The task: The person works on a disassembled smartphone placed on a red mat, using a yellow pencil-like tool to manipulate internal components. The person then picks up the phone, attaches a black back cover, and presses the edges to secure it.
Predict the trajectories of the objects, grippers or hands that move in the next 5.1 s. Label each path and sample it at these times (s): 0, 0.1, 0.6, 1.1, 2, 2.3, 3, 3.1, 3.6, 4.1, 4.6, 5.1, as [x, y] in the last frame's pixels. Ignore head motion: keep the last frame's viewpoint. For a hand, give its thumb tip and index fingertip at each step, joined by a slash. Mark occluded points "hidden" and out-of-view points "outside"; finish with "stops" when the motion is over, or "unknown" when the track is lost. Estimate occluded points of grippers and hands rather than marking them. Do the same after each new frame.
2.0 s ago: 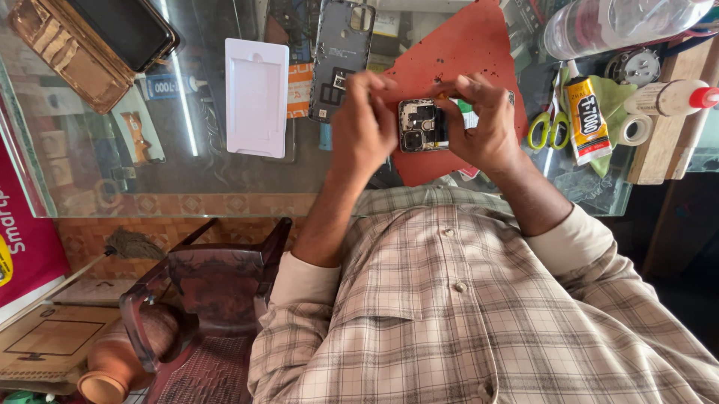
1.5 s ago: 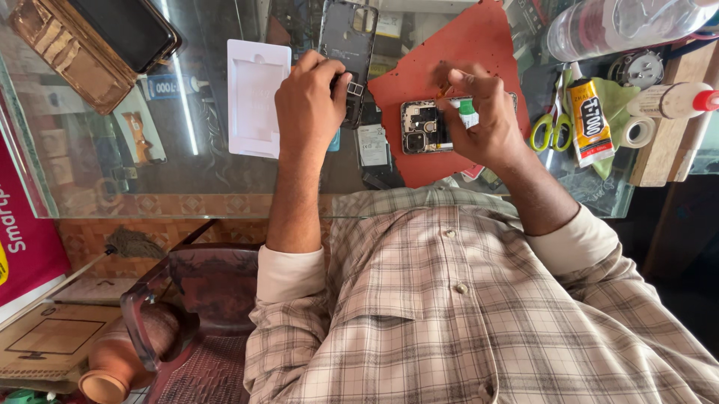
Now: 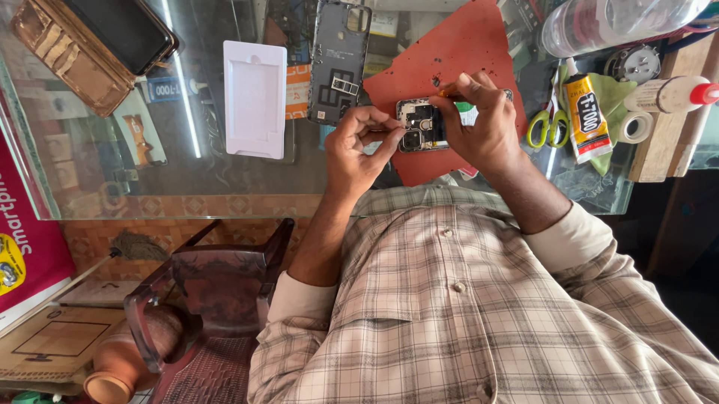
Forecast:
orange precision screwdriver: [448, 86] [451, 86] [447, 141] [435, 145] [425, 138] [420, 142] [413, 125] [413, 125] [407, 120] [405, 120] [408, 115] [409, 135]
left hand: [400, 133]/[385, 119] [399, 138]/[382, 124] [408, 148]/[382, 131] [407, 146]/[380, 130] [404, 137]/[375, 125] [405, 138]/[376, 129] [390, 140]/[381, 122] [391, 140]/[381, 122] [416, 145]/[381, 123] [409, 139]/[373, 116] [321, 66]/[318, 65] [321, 59]/[311, 55]
right hand: [439, 96]/[465, 74] [438, 96]/[469, 75] [430, 150]/[480, 130] [418, 156]/[454, 137] [420, 145]/[441, 138] [414, 150]/[428, 135] [420, 132]/[428, 115] [421, 131]/[427, 114] [416, 130]/[423, 110] [411, 140]/[420, 122] [408, 147]/[422, 125] [393, 134]/[409, 114]

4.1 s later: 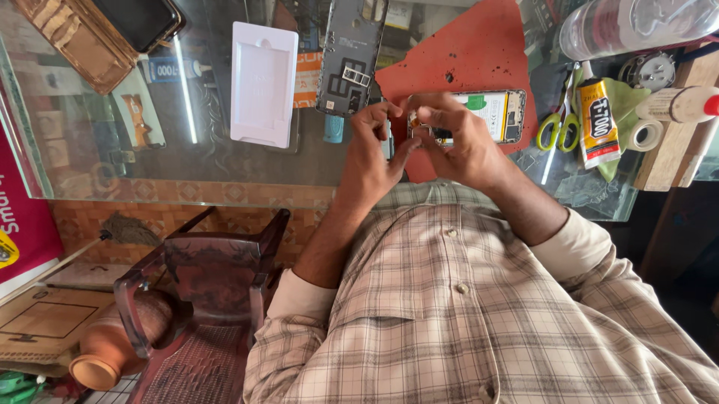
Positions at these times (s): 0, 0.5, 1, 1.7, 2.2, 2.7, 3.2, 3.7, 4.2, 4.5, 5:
orange precision screwdriver: [413, 116] [417, 110] [416, 131] [479, 108] [511, 127] [532, 133] [547, 184] [518, 203] [518, 182] [539, 112] [529, 95]
left hand: [414, 135]/[380, 110] [329, 55]/[326, 54] [329, 48]/[319, 43] [327, 59]/[317, 58] [337, 93]/[333, 90] [346, 97]/[336, 98] [430, 151]/[409, 137] [459, 182]/[437, 163] [482, 163]/[467, 145] [475, 122]/[496, 96] [488, 114]/[494, 80]
right hand: [418, 136]/[430, 118] [413, 143]/[431, 121] [399, 129]/[419, 109] [462, 121]/[508, 103] [493, 137]/[543, 125] [509, 142]/[572, 133] [514, 180]/[584, 200] [491, 193]/[562, 218] [504, 178]/[547, 182] [527, 118]/[567, 115] [518, 101]/[558, 90]

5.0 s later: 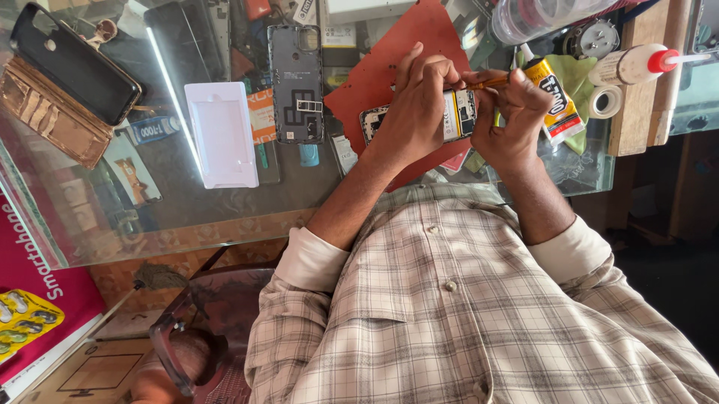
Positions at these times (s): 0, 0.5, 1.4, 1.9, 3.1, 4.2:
orange precision screwdriver: [489, 83] [482, 75] [487, 67] [485, 74] [487, 111] [493, 109]
left hand: [458, 107]/[452, 75] [321, 99]/[326, 85] [292, 64]/[284, 65] [415, 117]/[396, 99] [463, 117]/[444, 94] [452, 123]/[462, 100]
right hand: [482, 90]/[513, 74] [455, 85]/[506, 57] [480, 88]/[506, 62] [466, 94]/[506, 72] [487, 117]/[513, 104] [489, 116]/[516, 99]

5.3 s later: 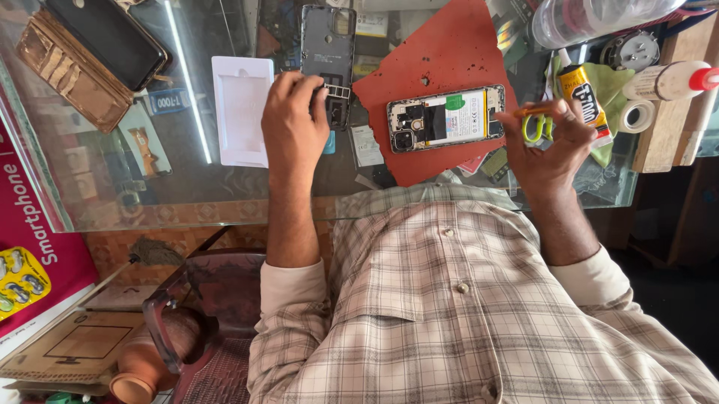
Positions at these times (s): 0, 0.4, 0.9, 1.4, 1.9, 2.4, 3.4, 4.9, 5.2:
orange precision screwdriver: [528, 111] [533, 110] [535, 115] [530, 113] [535, 111] [539, 112] [476, 172] [439, 115] [438, 115]
left hand: [321, 89]/[316, 82] [324, 88]/[319, 89] [317, 87]/[310, 87] [323, 86]/[317, 84] [314, 76]/[303, 80] [352, 111]/[335, 96] [439, 169]/[411, 157] [384, 123]/[389, 108] [345, 119]/[349, 105]
right hand: [506, 117]/[556, 114] [519, 124]/[555, 116] [516, 114]/[566, 109] [519, 127]/[553, 118] [515, 119]/[558, 110] [517, 117]/[563, 111] [452, 177]/[511, 170] [419, 116]/[449, 94] [417, 116]/[451, 95]

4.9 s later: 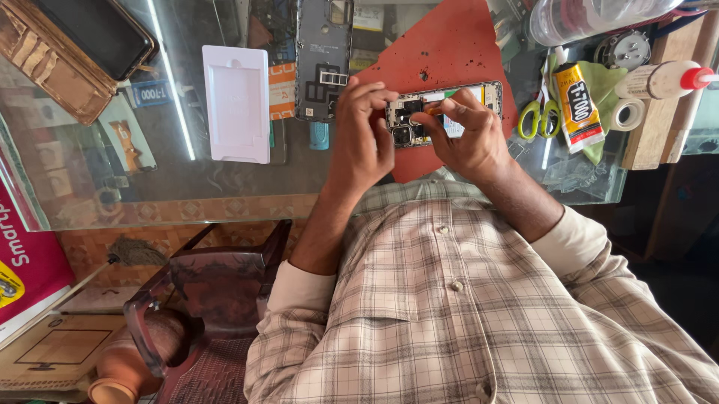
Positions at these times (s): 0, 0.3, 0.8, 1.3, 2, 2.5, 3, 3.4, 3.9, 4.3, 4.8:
orange precision screwdriver: [435, 111] [434, 111] [430, 106] [429, 107] [467, 134] [490, 153] [518, 145] [528, 118] [530, 122] [523, 122] [504, 100]
left hand: [378, 119]/[384, 104] [338, 115]/[343, 100] [328, 63]/[325, 61] [335, 73]/[329, 71] [414, 154]/[390, 145] [441, 155]/[414, 137] [474, 138]/[453, 120] [487, 119]/[472, 103] [479, 116]/[465, 96] [480, 117]/[464, 98] [468, 108]/[467, 92]
right hand: [414, 112]/[446, 90] [412, 112]/[448, 90] [432, 113]/[442, 87] [426, 114]/[442, 97] [450, 143]/[510, 124] [465, 157]/[533, 150] [499, 149]/[556, 150] [511, 124]/[558, 121] [512, 125]/[563, 128] [504, 125]/[555, 125] [499, 106]/[531, 91]

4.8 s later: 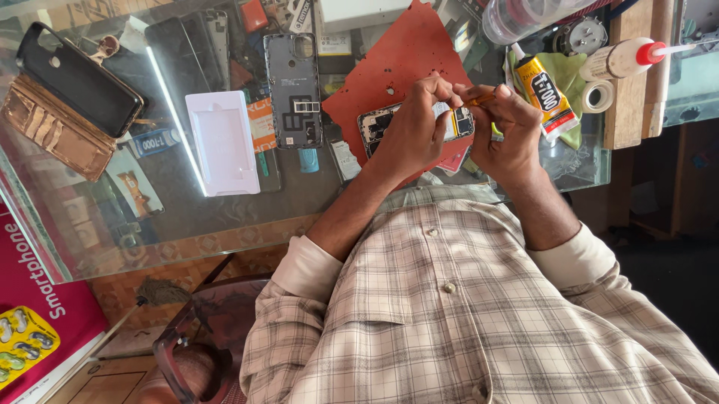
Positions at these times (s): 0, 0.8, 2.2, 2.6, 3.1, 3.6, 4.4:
orange precision screwdriver: [479, 100] [473, 100] [480, 99] [490, 99] [494, 95] [536, 165] [486, 180]
left hand: [448, 112]/[443, 97] [416, 117]/[425, 97] [301, 87]/[299, 86] [306, 95]/[301, 95] [308, 93]/[300, 93] [420, 163]/[399, 149] [436, 181]/[409, 156]
right hand: [476, 106]/[501, 88] [466, 105]/[489, 88] [473, 102]/[496, 85] [469, 97]/[507, 86] [482, 102]/[514, 84] [506, 160]/[584, 172] [469, 191]/[478, 181]

